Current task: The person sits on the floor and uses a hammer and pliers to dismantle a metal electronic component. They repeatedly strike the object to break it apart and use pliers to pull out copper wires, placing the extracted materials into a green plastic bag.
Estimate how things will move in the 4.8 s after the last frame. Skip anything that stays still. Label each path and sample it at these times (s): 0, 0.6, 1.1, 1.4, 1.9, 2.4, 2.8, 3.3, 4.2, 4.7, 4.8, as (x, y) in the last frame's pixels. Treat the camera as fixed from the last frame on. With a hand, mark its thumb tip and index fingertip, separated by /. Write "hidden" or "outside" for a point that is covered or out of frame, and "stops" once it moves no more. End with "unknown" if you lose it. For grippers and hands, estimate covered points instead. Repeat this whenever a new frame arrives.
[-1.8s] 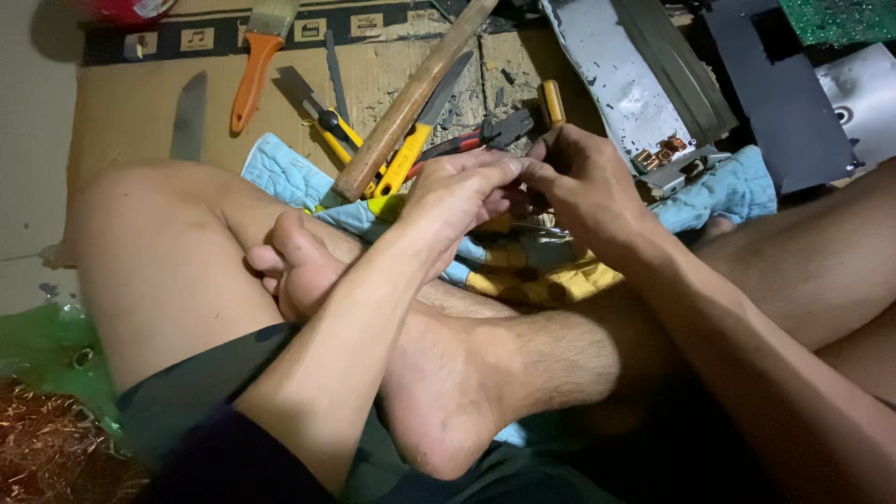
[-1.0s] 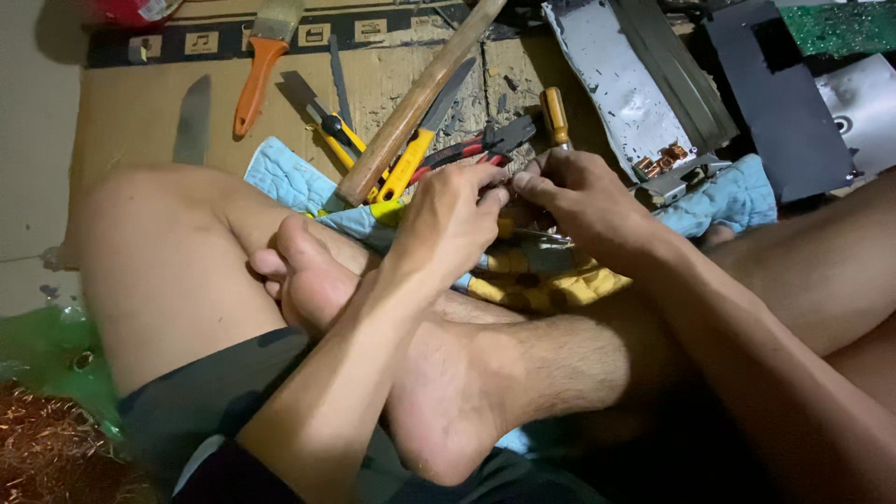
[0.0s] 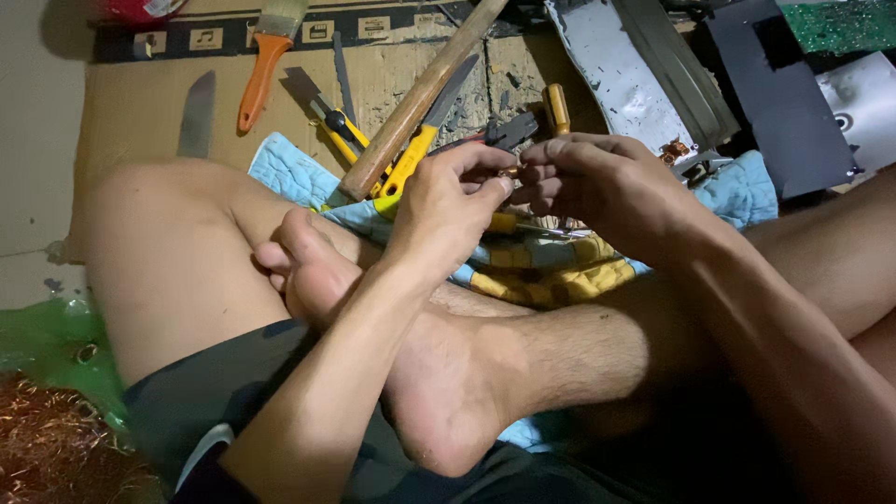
small copper-wound coil core: (512, 171) (518, 174) (523, 158) (505, 152) (522, 162) (505, 160) (497, 142) (486, 157) (502, 172) (503, 176) (502, 180)
thin copper wire strand: hidden hidden (541, 187) (534, 192) (538, 169) (541, 152) (559, 142) (593, 138) (509, 174) (530, 169) (531, 170)
left hand: (506, 183)/(515, 160) (513, 178)/(517, 185) (518, 166)/(523, 163) (496, 151)/(503, 152) (523, 170)/(523, 168) (505, 172)/(505, 171) (494, 159)/(495, 157) (488, 171)/(486, 175) (494, 176)/(501, 176) (499, 180)/(501, 166) (504, 188)/(506, 174)
right hand: (546, 149)/(523, 164) (528, 171)/(527, 169) (537, 152)/(532, 155) (530, 158)/(522, 160) (551, 141)/(540, 149) (560, 142)/(544, 148) (589, 139)/(565, 142) (645, 135)/(629, 136) (511, 192)/(520, 193) (544, 175)/(546, 200) (554, 164)/(560, 190)

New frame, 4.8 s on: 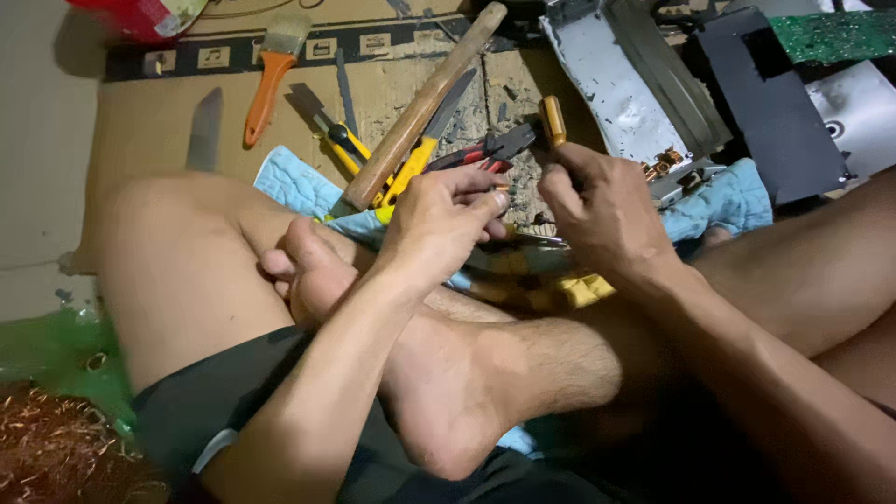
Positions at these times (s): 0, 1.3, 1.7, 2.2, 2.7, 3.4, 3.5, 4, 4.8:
small copper-wound coil core: (501, 189) (486, 178) (427, 141) (480, 171) (485, 181) (474, 159) (458, 152) (451, 148) (447, 135)
thin copper wire strand: (529, 179) hidden hidden hidden (495, 184) (541, 141) (521, 157) (544, 147) (569, 143)
left hand: (503, 197)/(505, 184) (487, 186)/(492, 181) (420, 147)/(423, 140) (471, 179)/(469, 165) (474, 181)/(477, 174) (461, 163)/(467, 159) (446, 153)/(452, 150) (438, 145)/(440, 141) (434, 140)/(436, 136)
right hand: (551, 173)/(558, 199) (536, 157)/(542, 190) (695, 73)/(673, 119) (489, 190)/(499, 191) (500, 190)/(508, 213) (546, 141)/(541, 177) (527, 163)/(527, 198) (551, 151)/(548, 191) (592, 144)/(585, 181)

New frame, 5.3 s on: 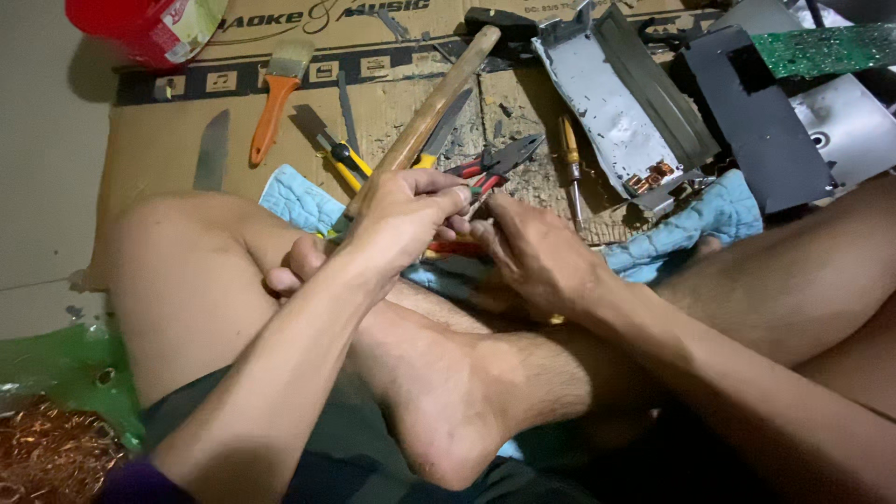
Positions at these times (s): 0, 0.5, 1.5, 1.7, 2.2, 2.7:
small copper-wound coil core: (475, 193) (469, 179) (466, 177) (455, 172) (459, 164) (456, 179)
thin copper wire strand: (476, 209) (506, 175) (534, 158) hidden hidden hidden
left hand: (467, 194)/(464, 188) (455, 186)/(457, 175) (456, 186)/(454, 176) (443, 175)/(443, 172) (447, 173)/(451, 165) (449, 189)/(450, 180)
right hand: (476, 229)/(489, 230) (521, 175)/(515, 210) (560, 152)/(545, 200) (532, 182)/(533, 226) (530, 184)/(529, 223) (550, 149)/(541, 132)

